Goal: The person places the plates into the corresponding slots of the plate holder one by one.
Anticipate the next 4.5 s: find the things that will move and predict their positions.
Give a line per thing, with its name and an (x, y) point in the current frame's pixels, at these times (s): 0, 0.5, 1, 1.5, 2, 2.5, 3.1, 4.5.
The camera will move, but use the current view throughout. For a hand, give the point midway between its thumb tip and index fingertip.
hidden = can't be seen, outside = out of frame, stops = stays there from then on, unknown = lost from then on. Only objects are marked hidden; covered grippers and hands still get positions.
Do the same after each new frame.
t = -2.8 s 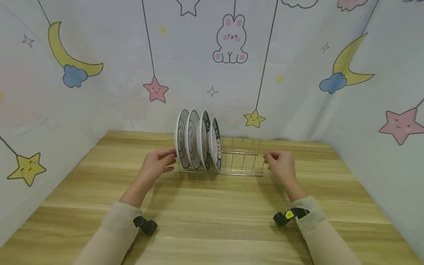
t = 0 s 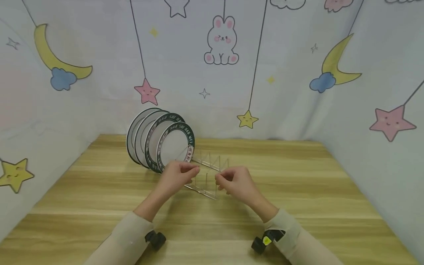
wire plate rack with four plates: (180, 160) (179, 160) (179, 160) (181, 161) (183, 161) (194, 160) (209, 161) (217, 161)
left hand: (197, 168) (196, 169) (196, 170) (199, 174) (199, 174) (195, 172) (198, 171) (205, 171)
right hand: (212, 178) (210, 179) (229, 160) (225, 164) (226, 167) (224, 179) (223, 190) (228, 194)

